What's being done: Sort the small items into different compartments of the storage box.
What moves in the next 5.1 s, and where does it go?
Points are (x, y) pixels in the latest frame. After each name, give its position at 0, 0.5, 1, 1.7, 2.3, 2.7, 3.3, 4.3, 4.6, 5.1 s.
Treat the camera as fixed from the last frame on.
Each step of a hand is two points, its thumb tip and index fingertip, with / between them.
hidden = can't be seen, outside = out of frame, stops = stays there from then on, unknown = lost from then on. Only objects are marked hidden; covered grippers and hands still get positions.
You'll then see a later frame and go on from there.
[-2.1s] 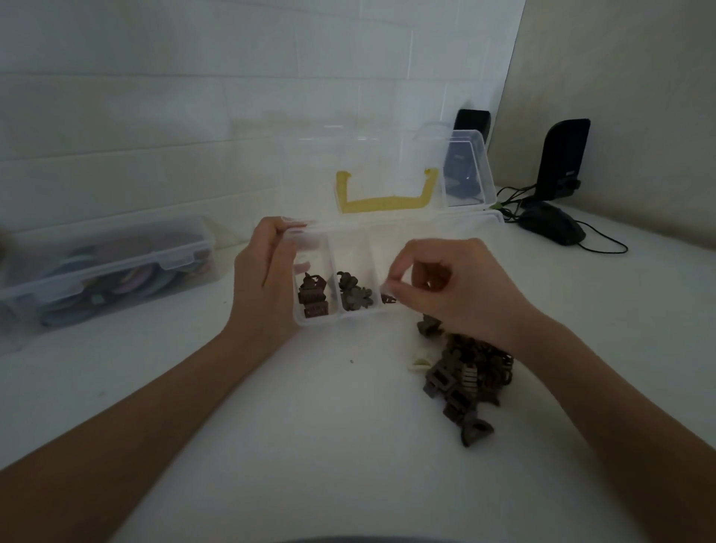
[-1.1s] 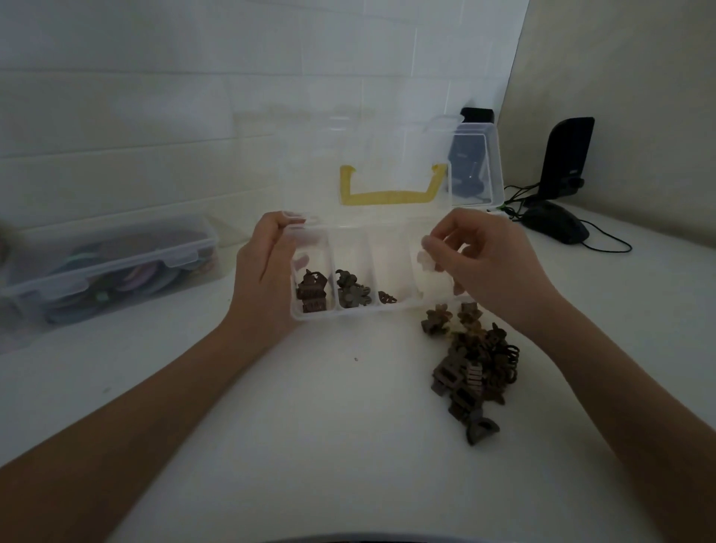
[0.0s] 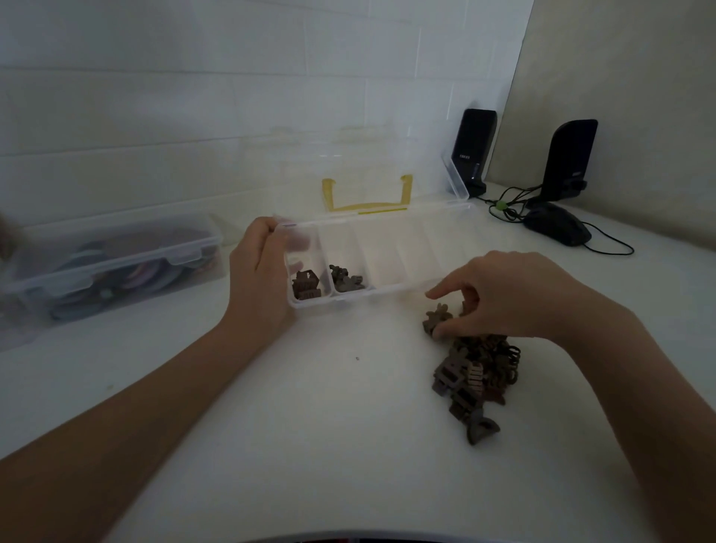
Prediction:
clear compartment box with yellow handle: (375, 224) (372, 224) (381, 224) (396, 229) (376, 225) (377, 224) (399, 225) (376, 227) (356, 227) (362, 227)
taupe flower hair clip: (441, 313) (423, 321) (414, 257) (346, 269) (346, 269) (346, 269) hidden hidden hidden hidden
dark brown flower hair clip: (432, 325) (432, 325) (432, 325) (432, 325) (426, 332) (419, 324) (363, 257) (327, 255) stops
left hand: (286, 226)/(301, 229) (285, 227)/(300, 230) (289, 228)/(305, 224) (305, 231)/(321, 227) (286, 227)/(302, 228) (292, 226)/(303, 228) (305, 233)/(319, 230) (288, 231)/(303, 233) (268, 233)/(287, 236) (278, 229)/(293, 236)
right hand: (422, 327)/(417, 291) (417, 340)/(423, 310) (407, 266)/(406, 252) (388, 268)/(380, 267) (393, 343)/(405, 325) (394, 332)/(405, 323) (368, 269)/(363, 248) (433, 221)/(435, 248) (434, 242)/(442, 279) (430, 336)/(425, 328)

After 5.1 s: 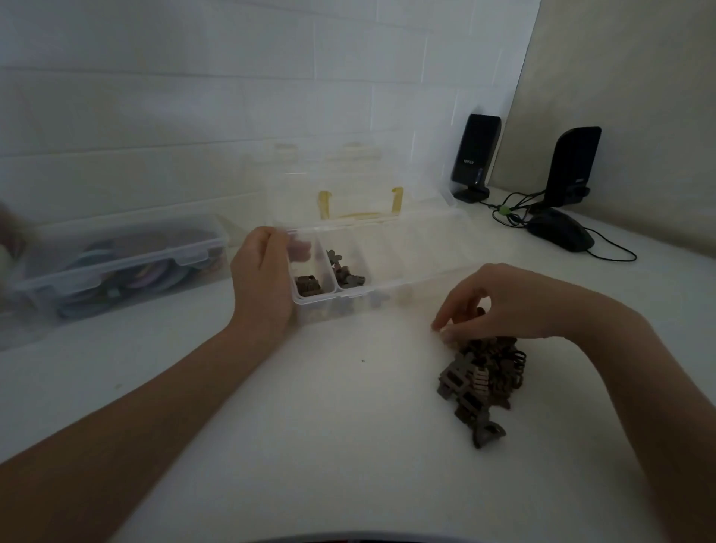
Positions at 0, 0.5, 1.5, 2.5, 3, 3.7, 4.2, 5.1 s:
clear compartment box with yellow handle: (369, 231) (384, 229) (401, 233) (401, 233) (385, 233) (372, 228) (386, 225) (404, 229)
pale yellow flower hair clip: (447, 335) (410, 287) (358, 260) stops
beige flower hair clip: (476, 318) (476, 318) (476, 318) (476, 318) (476, 318) (466, 318) (446, 335) (446, 335)
left hand: (286, 231)/(301, 238) (305, 234)/(313, 240) (317, 238)/(329, 238) (318, 236)/(328, 239) (302, 235)/(314, 243) (291, 230)/(301, 235) (303, 227)/(313, 229) (306, 230)/(318, 225)
right hand: (435, 339)/(431, 331) (410, 287)/(404, 276) (436, 274)/(385, 266) (436, 291)/(389, 306) (504, 258)/(474, 274) (441, 314)/(449, 313) (418, 278)/(416, 269) (446, 276)/(428, 289)

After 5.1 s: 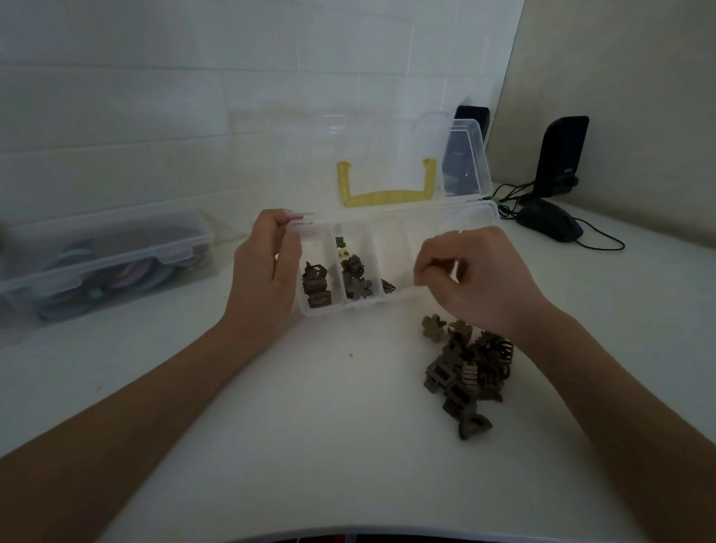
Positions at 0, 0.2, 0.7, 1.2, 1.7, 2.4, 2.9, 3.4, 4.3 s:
clear compartment box with yellow handle: (389, 222) (384, 221) (374, 220) (378, 220) (383, 223) (367, 225) (369, 225) (384, 230) (400, 234)
beige flower hair clip: (433, 327) (433, 327) (428, 328) (392, 290) (351, 280) (351, 280) (351, 280) hidden hidden
tan flower hair clip: (459, 331) (459, 331) (459, 331) (459, 331) (457, 329) (455, 327) (424, 316) (368, 289) hidden
left hand: (290, 224)/(303, 219) (287, 223)/(300, 221) (281, 220)/(294, 223) (285, 221)/(298, 221) (290, 223)/(304, 226) (280, 225)/(292, 235) (280, 223)/(292, 232) (297, 234)/(306, 240) (316, 240)/(320, 247)
right hand: (432, 268)/(415, 282) (428, 294)/(421, 304) (414, 324)/(408, 328) (390, 290)/(383, 287) (392, 268)/(365, 268) (433, 322)/(452, 321) (405, 310)/(416, 312) (387, 252)/(384, 250) (397, 265)/(369, 254)

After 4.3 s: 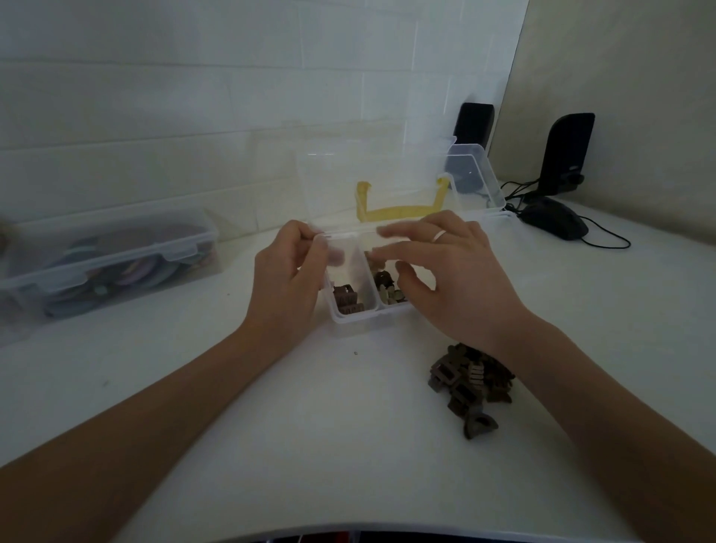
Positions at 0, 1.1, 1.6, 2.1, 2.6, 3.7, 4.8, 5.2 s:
clear compartment box with yellow handle: (405, 232) (385, 244) (388, 242) (387, 241) (395, 240) (386, 241) stops
gray-brown flower hair clip: hidden hidden (452, 349) (402, 263) (362, 260) (362, 260) hidden hidden
brown flower hair clip: hidden hidden hidden (427, 353) (427, 353) (397, 353) (362, 263) (362, 263)
left hand: (320, 237)/(324, 245) (297, 235)/(315, 249) (294, 232)/(313, 243) (299, 233)/(316, 246) (309, 235)/(322, 247) (297, 232)/(314, 246) stops
right hand: (402, 262)/(374, 251) (437, 330)/(430, 321) (438, 349)/(441, 351) (409, 258)/(411, 261) (401, 252)/(381, 239) (374, 346)/(386, 339) (393, 370)/(420, 350) (409, 374)/(413, 360)

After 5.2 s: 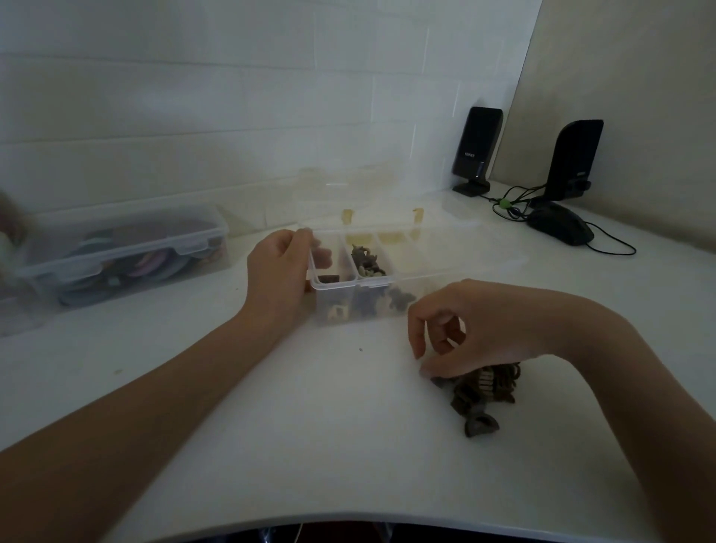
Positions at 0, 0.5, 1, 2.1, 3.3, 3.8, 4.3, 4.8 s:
clear compartment box with yellow handle: (392, 241) (398, 239) (407, 237) (407, 241) (392, 235) (389, 229) stops
brown rectangular hair clip: (442, 375) (390, 274) (317, 259) stops
gray-brown semicircular hair clip: (481, 423) (481, 423) (481, 423) (481, 423) (413, 370) (418, 386) stops
small brown hair clip: hidden hidden hidden hidden (403, 323) (445, 256) (464, 224) hidden
tan ribbed hair clip: (486, 381) (486, 381) (486, 381) (486, 381) (436, 373) (443, 377) stops
left hand: (305, 229)/(321, 243) (314, 229)/(325, 247) (330, 234)/(334, 251) (328, 234)/(332, 253) (308, 229)/(319, 240) (315, 224)/(320, 225) (311, 223)/(317, 219) (304, 221)/(315, 222)
right hand: (413, 371)/(418, 357) (395, 281)/(386, 269) (385, 253)/(373, 269) (431, 286)/(425, 295) (401, 324)/(389, 318) (441, 257)/(438, 247) (468, 237)/(461, 225) (485, 230)/(471, 219)

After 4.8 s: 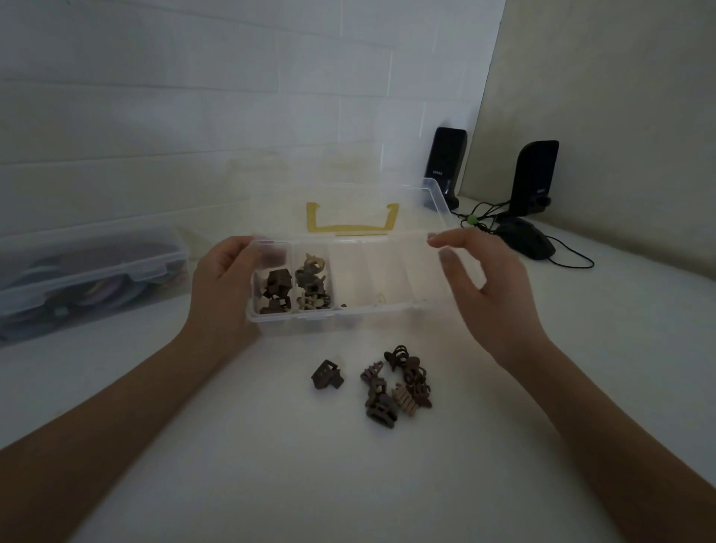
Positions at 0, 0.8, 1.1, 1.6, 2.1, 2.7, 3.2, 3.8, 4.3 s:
dark looped hair clip: (396, 357) (390, 362) (387, 342) (463, 241) hidden hidden hidden hidden hidden
dark brown claw hair clip: (414, 374) (414, 374) (414, 374) (414, 374) (414, 374) (414, 374) (409, 380) (457, 259) (432, 290)
right hand: (444, 251)/(431, 240) (389, 357)/(387, 357) (387, 349)/(391, 339) (465, 252)/(469, 237) (473, 232)/(451, 246) (391, 353)/(405, 355) (407, 375)/(400, 380) (460, 244)/(461, 250) (460, 247)/(456, 248)

